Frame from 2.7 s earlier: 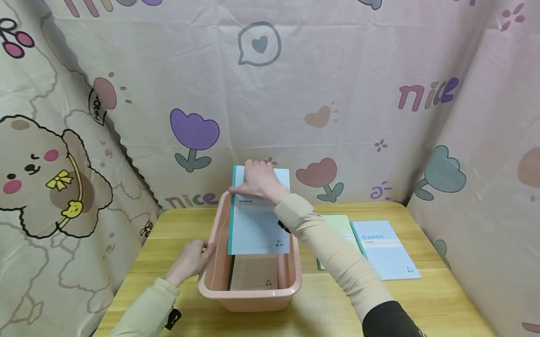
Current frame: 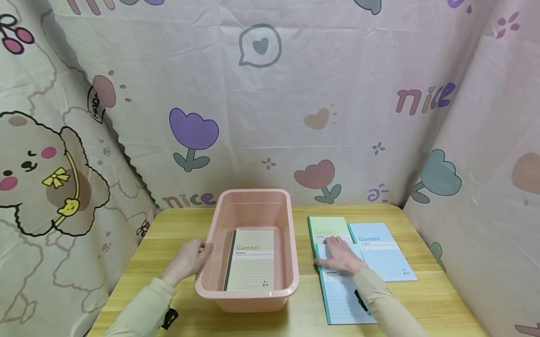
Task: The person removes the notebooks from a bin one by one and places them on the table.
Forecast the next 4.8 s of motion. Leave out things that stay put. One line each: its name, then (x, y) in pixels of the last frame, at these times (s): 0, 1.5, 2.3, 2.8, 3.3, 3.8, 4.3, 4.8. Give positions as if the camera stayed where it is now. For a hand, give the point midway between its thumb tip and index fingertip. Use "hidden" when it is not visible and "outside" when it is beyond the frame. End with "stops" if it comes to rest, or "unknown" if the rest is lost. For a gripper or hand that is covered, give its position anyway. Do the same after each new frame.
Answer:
right hand: (315, 255) (295, 218) (246, 220) (233, 221) (231, 228) (234, 238) (231, 249) (233, 251)

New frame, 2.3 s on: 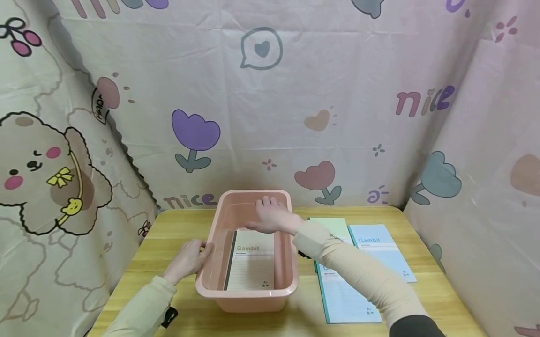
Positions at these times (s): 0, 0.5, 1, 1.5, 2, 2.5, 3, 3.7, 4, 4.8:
beige notebook with dark spine: (251, 260) (251, 260) (251, 260) (251, 260) (251, 263) (251, 264) (252, 264) (258, 259) (258, 249) (282, 203)
right hand: (247, 220) (234, 221) (231, 228) (235, 238) (232, 249) (234, 251) (235, 253) (233, 239) (230, 228) (245, 175)

